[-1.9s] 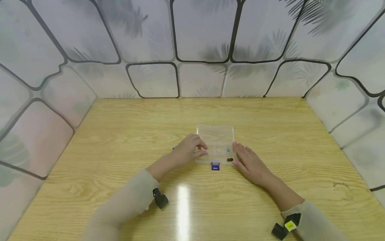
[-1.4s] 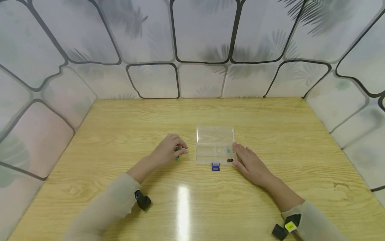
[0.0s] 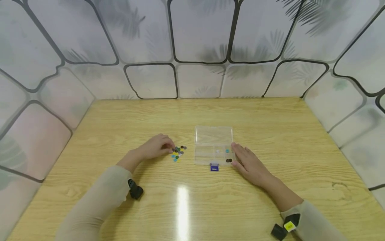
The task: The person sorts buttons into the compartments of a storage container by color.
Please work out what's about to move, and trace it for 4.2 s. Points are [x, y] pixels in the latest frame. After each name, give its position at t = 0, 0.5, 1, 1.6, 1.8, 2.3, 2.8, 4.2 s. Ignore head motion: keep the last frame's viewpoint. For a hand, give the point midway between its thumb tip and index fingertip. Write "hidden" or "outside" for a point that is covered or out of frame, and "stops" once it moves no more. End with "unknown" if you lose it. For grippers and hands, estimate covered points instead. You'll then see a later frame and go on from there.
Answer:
gray button: [173, 149] [172, 151] [173, 153] [187, 152] [195, 153] [215, 151] [222, 157] [221, 160]
left hand: [174, 150] [173, 152] [173, 153] [187, 153] [195, 153] [215, 152] [223, 156] [184, 151]

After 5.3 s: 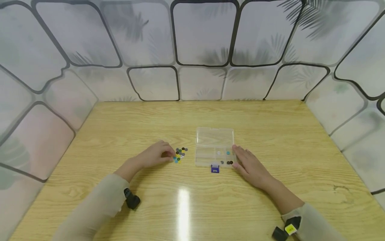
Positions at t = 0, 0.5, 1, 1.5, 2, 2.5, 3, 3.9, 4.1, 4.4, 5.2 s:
light blue button: [174, 158] [175, 157] [174, 158] [183, 154] [202, 153] [222, 151] [231, 151] [229, 156] stops
left hand: [175, 159] [176, 159] [174, 159] [182, 157] [202, 155] [221, 152] [231, 150] [222, 146] [214, 144] [203, 142] [184, 146]

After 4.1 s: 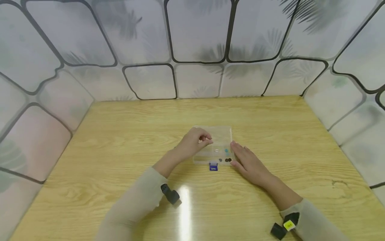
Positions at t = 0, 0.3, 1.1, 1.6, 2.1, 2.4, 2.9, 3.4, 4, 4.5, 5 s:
light blue button: [174, 160] [174, 160] [174, 160] [174, 160] [174, 160] [176, 160] [178, 159] [179, 160] [185, 159] [204, 152] [226, 148]
left hand: [212, 142] [201, 140] [181, 144] [175, 156] [175, 160] [175, 160] [178, 160] [178, 162] [185, 161] [204, 154] [225, 150]

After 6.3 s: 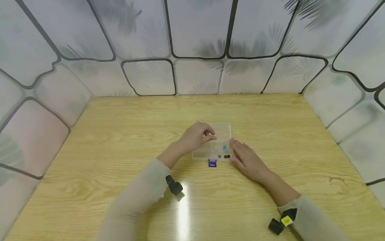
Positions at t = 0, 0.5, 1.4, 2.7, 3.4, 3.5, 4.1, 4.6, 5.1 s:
yellow button: [175, 151] [175, 151] [175, 151] [175, 151] [173, 150] [175, 149] [187, 147] [195, 143] [204, 144]
left hand: [215, 137] [195, 140] [172, 146] [174, 152] [174, 150] [175, 150] [187, 149] [195, 144] [203, 145]

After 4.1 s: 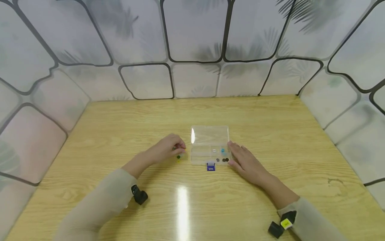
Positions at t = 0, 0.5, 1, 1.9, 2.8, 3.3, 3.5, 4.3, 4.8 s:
yellow button: [185, 150] [193, 146] [202, 147] [203, 151] stops
yellow button: [179, 160] [179, 160] [179, 160] [179, 160] [179, 160] [179, 161] [179, 160] [185, 155] [194, 147]
left hand: [185, 152] [193, 147] [201, 148] [191, 151] [179, 162] [178, 161] [179, 162] [184, 156] [194, 148]

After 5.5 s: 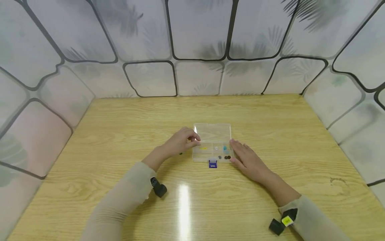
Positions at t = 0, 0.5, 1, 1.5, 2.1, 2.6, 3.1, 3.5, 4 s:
left hand: [200, 143] [191, 144] [180, 148] [178, 151] [179, 153] [178, 154] [178, 154] [180, 153] [185, 148]

